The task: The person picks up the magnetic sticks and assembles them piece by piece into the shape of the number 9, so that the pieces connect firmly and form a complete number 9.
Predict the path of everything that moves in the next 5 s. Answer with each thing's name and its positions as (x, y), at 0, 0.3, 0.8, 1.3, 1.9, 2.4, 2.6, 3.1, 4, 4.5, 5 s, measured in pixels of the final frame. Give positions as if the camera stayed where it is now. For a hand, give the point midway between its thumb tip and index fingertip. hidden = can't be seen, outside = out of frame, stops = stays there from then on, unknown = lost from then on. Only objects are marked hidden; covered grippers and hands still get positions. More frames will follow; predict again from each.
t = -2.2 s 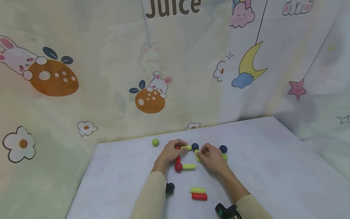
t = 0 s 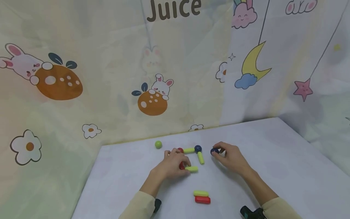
dark blue magnetic ball: (215, 151) (210, 157) (204, 166) stops
left hand: (191, 172) (191, 172) (191, 171) (191, 171) (197, 172) (199, 171) (198, 171) (199, 172) (201, 170) (201, 172) (197, 164)
right hand: (214, 153) (209, 158) (205, 167) (203, 168) (202, 168) (206, 156) (204, 158) stops

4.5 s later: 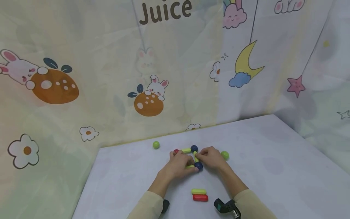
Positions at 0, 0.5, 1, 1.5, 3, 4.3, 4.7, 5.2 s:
yellow magnetic stick: (199, 192) (199, 192) (199, 192) (199, 192) (199, 192) (197, 181) (200, 179) (201, 176)
left hand: (197, 170) (193, 163) (184, 162) (183, 160) unknown
right hand: (199, 157) (199, 157) (198, 158) (199, 159) (194, 184) (195, 185) (199, 176) (202, 172)

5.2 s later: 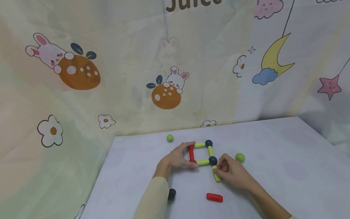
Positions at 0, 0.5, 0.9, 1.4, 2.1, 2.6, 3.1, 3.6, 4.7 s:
green magnetic ball: (240, 158) (240, 158) (240, 158) (240, 158) (241, 158) (242, 160) (242, 166) (239, 171) (225, 183)
left hand: (198, 155) (198, 155) (197, 154) (196, 151) (198, 154) (200, 156) (209, 163) (220, 174) (218, 174)
right hand: (218, 170) (218, 168) (218, 168) (229, 163) (242, 162) (243, 164) (243, 167) (240, 174) (226, 187)

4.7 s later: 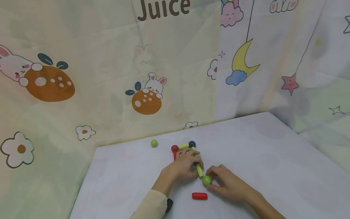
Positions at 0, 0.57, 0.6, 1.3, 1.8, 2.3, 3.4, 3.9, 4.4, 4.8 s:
red magnetic stick: (200, 196) (200, 196) (200, 196) (200, 196) (200, 196) (200, 196) (197, 196) (189, 186) stops
left hand: (201, 173) (201, 172) (201, 172) (198, 164) (184, 174) (190, 192) (194, 198) (187, 190) stops
right hand: (208, 184) (205, 185) (205, 185) (204, 181) (198, 172) (196, 175) (200, 174) (199, 175) (199, 175) (196, 182)

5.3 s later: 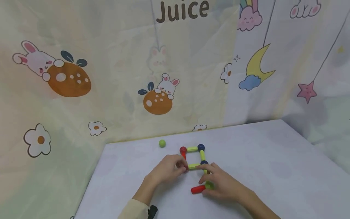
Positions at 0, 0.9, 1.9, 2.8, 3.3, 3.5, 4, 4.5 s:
green magnetic ball: (162, 144) (163, 144) (161, 150) (167, 165) (175, 177) (179, 181) (185, 185) (188, 187)
left hand: (188, 170) (168, 147) (163, 151) (171, 167) (178, 179) (181, 184) (188, 187) (190, 191)

